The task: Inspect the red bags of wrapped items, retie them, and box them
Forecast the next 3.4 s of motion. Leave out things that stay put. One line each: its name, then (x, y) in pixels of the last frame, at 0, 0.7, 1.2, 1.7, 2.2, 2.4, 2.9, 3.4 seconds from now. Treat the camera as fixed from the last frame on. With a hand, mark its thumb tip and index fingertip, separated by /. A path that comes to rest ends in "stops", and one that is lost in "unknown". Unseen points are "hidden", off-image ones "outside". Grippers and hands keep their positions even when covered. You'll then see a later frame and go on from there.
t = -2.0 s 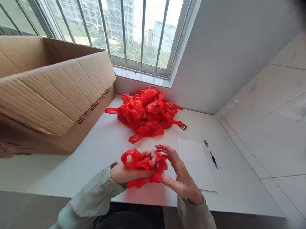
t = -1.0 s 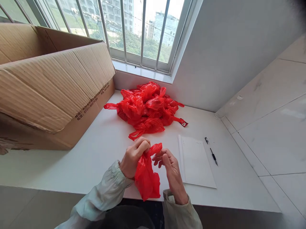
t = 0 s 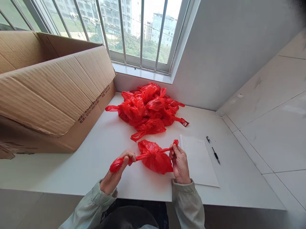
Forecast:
red plastic bag of wrapped items: (155, 159) (148, 162) (152, 168) (147, 166) (150, 162) (150, 164) (145, 167) (146, 174)
left hand: (128, 157)/(132, 166) (156, 172)/(153, 187) (158, 162)/(151, 162) (156, 162)/(155, 167) (152, 161)/(143, 165) (151, 165)/(143, 167) (150, 167)/(151, 176) (143, 168)/(146, 170)
right hand: (173, 144)/(171, 149) (165, 146)/(163, 153) (169, 151)/(165, 153) (159, 162)/(146, 150) (158, 163)/(161, 171) (157, 169)/(158, 176) (154, 160)/(149, 157) (150, 169)/(146, 168)

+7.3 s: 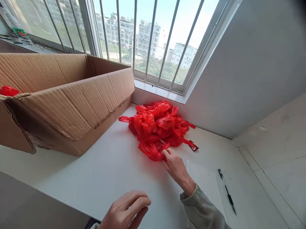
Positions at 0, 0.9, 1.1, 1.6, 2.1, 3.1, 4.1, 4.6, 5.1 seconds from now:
red plastic bag of wrapped items: (154, 149) (160, 184) (150, 197) (149, 195) (144, 206) (148, 194) (155, 207) (147, 194) (146, 207)
right hand: (162, 159)/(161, 159) (183, 189)/(175, 179) (166, 211)/(157, 180) (183, 191)/(183, 193) outside/(159, 215) (179, 184)/(168, 187) (178, 194)/(171, 194) (172, 204)/(181, 203) (174, 212)/(171, 204)

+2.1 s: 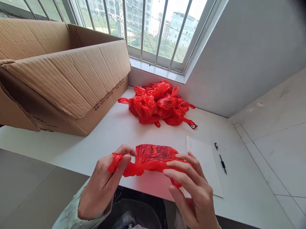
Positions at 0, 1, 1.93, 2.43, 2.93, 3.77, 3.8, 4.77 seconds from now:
red plastic bag of wrapped items: (154, 160) (156, 157) (161, 163) (155, 158) (158, 167) (159, 169) (159, 170) (157, 167)
left hand: (128, 155)/(135, 160) (147, 173)/(161, 175) (154, 157)/(150, 160) (120, 159)/(132, 151) (129, 170)/(148, 147) (126, 177)/(146, 149) (126, 177)/(146, 149) (129, 171)/(144, 150)
right hand: (173, 180)/(166, 171) (181, 149)/(172, 151) (180, 156)/(175, 155) (175, 166)/(182, 166) (177, 170)/(174, 165) (165, 156)/(162, 157) (166, 156)/(163, 158) unknown

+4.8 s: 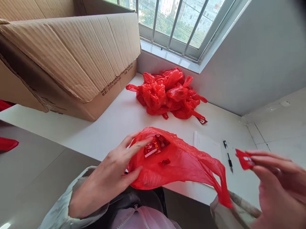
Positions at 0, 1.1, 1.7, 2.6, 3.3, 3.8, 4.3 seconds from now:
red plastic bag of wrapped items: (167, 159) (167, 158) (167, 153) (168, 155) (160, 162) (164, 161) (160, 157)
dark red snack packet: (202, 120) hidden (169, 159) hidden hidden hidden hidden
left hand: (137, 160)/(154, 141) (142, 154)/(145, 131) (141, 161)/(168, 146) (139, 172)/(153, 141) (138, 169)/(161, 154) (140, 165)/(162, 147) (136, 161)/(155, 138)

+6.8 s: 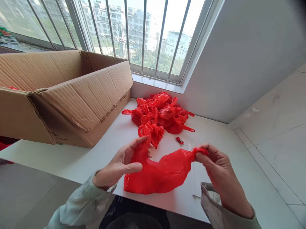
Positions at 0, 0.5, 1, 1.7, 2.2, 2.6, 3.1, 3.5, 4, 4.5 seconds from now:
red plastic bag of wrapped items: (158, 173) (163, 186) (157, 178) (157, 179) (159, 183) (155, 175) (158, 172) (156, 175) (152, 176) (157, 173)
right hand: (200, 151)/(199, 152) (158, 162)/(152, 156) (174, 157)/(176, 156) (160, 175)/(157, 152) (164, 156)/(162, 162) (178, 156)/(178, 164) (194, 154)/(191, 160) (188, 158)/(187, 162) (160, 191)/(163, 160) (163, 176)/(156, 156)

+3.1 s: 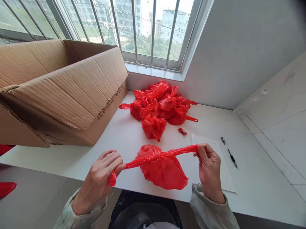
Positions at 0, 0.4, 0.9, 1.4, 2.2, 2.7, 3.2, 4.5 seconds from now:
red plastic bag of wrapped items: (161, 168) (159, 169) (156, 171) (161, 169) (160, 168) (159, 173) (155, 173) (155, 176)
left hand: (123, 164)/(122, 173) (131, 168)/(127, 179) (149, 188)/(142, 151) (158, 179)/(154, 149) (143, 165)/(142, 174) (155, 156)/(150, 169) (159, 168)/(157, 173) (147, 172)/(153, 171)
right hand: (198, 145)/(196, 152) (192, 150)/(191, 153) (165, 185)/(166, 154) (167, 172)/(158, 150) (172, 153)/(170, 154) (167, 156)/(166, 157) (158, 171)/(149, 160) (156, 163)/(149, 160)

